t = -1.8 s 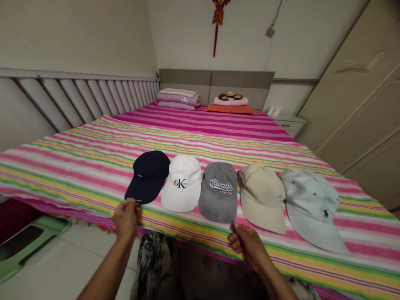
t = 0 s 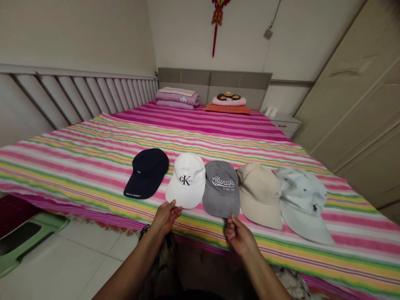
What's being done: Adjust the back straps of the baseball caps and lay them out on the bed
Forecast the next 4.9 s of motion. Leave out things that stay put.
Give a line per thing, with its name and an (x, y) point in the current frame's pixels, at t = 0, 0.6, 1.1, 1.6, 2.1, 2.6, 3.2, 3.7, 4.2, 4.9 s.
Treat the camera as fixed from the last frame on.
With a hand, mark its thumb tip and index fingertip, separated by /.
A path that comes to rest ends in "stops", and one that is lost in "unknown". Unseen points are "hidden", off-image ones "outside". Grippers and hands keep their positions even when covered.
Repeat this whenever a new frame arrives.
navy baseball cap: (148, 172) (147, 172) (155, 173) (157, 175) (158, 174) (158, 175) (158, 175) (158, 175) (158, 176) (209, 214)
left hand: (177, 201)/(174, 202) (139, 197)/(140, 200) (148, 198)/(145, 201) (150, 200)/(146, 203) (151, 199)/(147, 202) (190, 247)/(192, 247) (185, 223)/(179, 205) (188, 216)/(184, 199) (148, 199)/(145, 200) (190, 258)/(191, 248)
right hand: (228, 213)/(233, 219) (232, 219)/(233, 222) (232, 218)/(233, 221) (232, 218)/(233, 221) (232, 217)/(232, 221) (228, 236)/(230, 244) (276, 256)/(282, 240) (255, 243)/(257, 244) (223, 242)/(223, 247) (243, 206)/(233, 198)

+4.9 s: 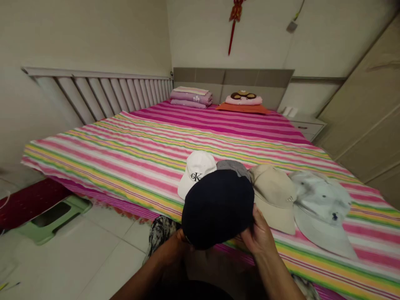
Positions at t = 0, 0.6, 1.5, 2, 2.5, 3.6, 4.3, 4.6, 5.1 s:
navy baseball cap: (217, 208) (220, 255) (231, 265) (201, 241) (190, 233) (167, 169) (163, 172) stops
white CK baseball cap: (198, 170) (198, 170) (198, 170) (198, 170) (198, 170) (194, 172) (222, 237) (223, 253) (223, 265)
left hand: (196, 249)/(199, 239) (213, 225)/(221, 213) (217, 215)/(214, 216) (186, 189)/(190, 192) (168, 231)/(171, 223) (163, 162)/(163, 161) (202, 212)/(207, 205) (202, 216)/(211, 212) (219, 229)/(221, 224)
right hand: (252, 203)/(242, 196) (267, 228)/(239, 221) (250, 216)/(255, 230) (231, 214)/(230, 216) (224, 190)/(221, 192) (201, 191)/(205, 193) (264, 223)/(238, 216) (240, 226)/(239, 228) (235, 230)/(234, 237)

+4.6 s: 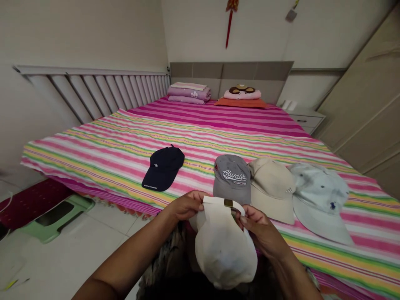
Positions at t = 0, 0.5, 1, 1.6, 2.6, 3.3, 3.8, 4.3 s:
white CK baseball cap: (225, 242) (225, 253) (221, 250) (197, 229) (161, 166) stops
gray Always baseball cap: (233, 178) (233, 178) (233, 178) (233, 178) (233, 178) (225, 179) (218, 234) (228, 255)
left hand: (203, 209)/(212, 204) (221, 220)/(222, 216) (213, 213)/(211, 211) (170, 198)/(180, 197) (151, 161)/(151, 159) (188, 183)/(188, 181) (208, 205)/(218, 185) (220, 220)/(229, 213)
right hand: (240, 217)/(240, 219) (236, 220)/(235, 227) (240, 211)/(243, 224) (222, 199)/(221, 200) (221, 213)/(220, 216) (235, 200)/(239, 200) (256, 226)/(235, 219) (234, 223)/(233, 226)

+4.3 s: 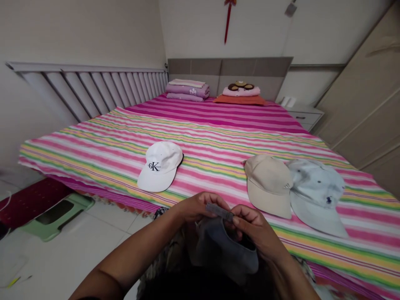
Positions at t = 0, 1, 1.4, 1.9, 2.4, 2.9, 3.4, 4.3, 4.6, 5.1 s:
gray Always baseball cap: (224, 246) (219, 243) (219, 244) (217, 243) (214, 243) (216, 244) (213, 244) (213, 243) (216, 245) (216, 245)
left hand: (218, 215)/(227, 209) (226, 212)/(224, 216) (226, 214)/(225, 218) (226, 217)/(223, 219) (222, 211)/(218, 215) (223, 216)/(219, 220) (221, 215)/(217, 219) (222, 217)/(218, 221) (221, 219)/(218, 222) (221, 222)/(218, 224)
right hand: (232, 218)/(231, 221) (232, 213)/(228, 217) (231, 213)/(228, 221) (232, 212)/(232, 218) (228, 220)/(219, 212) (227, 217)/(222, 217) (232, 225)/(220, 215) (228, 224)/(219, 216) (230, 217)/(222, 212) (236, 208)/(232, 213)

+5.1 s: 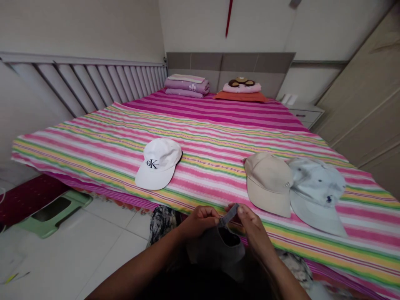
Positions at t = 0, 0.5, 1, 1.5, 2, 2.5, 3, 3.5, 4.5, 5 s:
gray Always baseball cap: (216, 246) (218, 244) (209, 241) (214, 226) (212, 195) (213, 220) (196, 173) (159, 156) (156, 160) (156, 160)
beige baseball cap: (269, 182) (269, 182) (269, 182) (269, 182) (269, 182) (269, 182) (269, 182) (269, 182) (269, 182) (252, 178)
left hand: (220, 221)/(217, 223) (208, 208)/(208, 209) (198, 193)/(197, 196) (197, 177)/(198, 178) (195, 183)/(192, 178) (202, 230)/(207, 223) (179, 178)/(182, 176) (143, 169)/(142, 168) (143, 185)/(144, 189) (171, 196)/(178, 204)
right hand: (236, 207)/(231, 212) (238, 210)/(242, 219) (234, 223)/(235, 227) (241, 184)/(240, 190) unknown

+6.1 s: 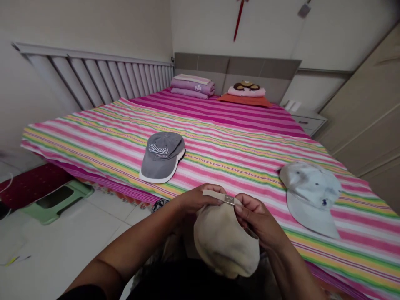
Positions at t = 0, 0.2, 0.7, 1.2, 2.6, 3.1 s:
beige baseball cap: (226, 238) (227, 238) (223, 236) (215, 217) (227, 203) (170, 131)
left hand: (223, 204)/(225, 200) (224, 203)/(225, 201) (221, 196)/(218, 196) (208, 173)/(207, 174) (197, 210)/(202, 204) (146, 153)/(146, 145)
right hand: (235, 205)/(238, 211) (235, 204)/(237, 210) (240, 198)/(246, 207) (242, 199)/(240, 197) (255, 178)/(254, 177) (259, 187)/(259, 186)

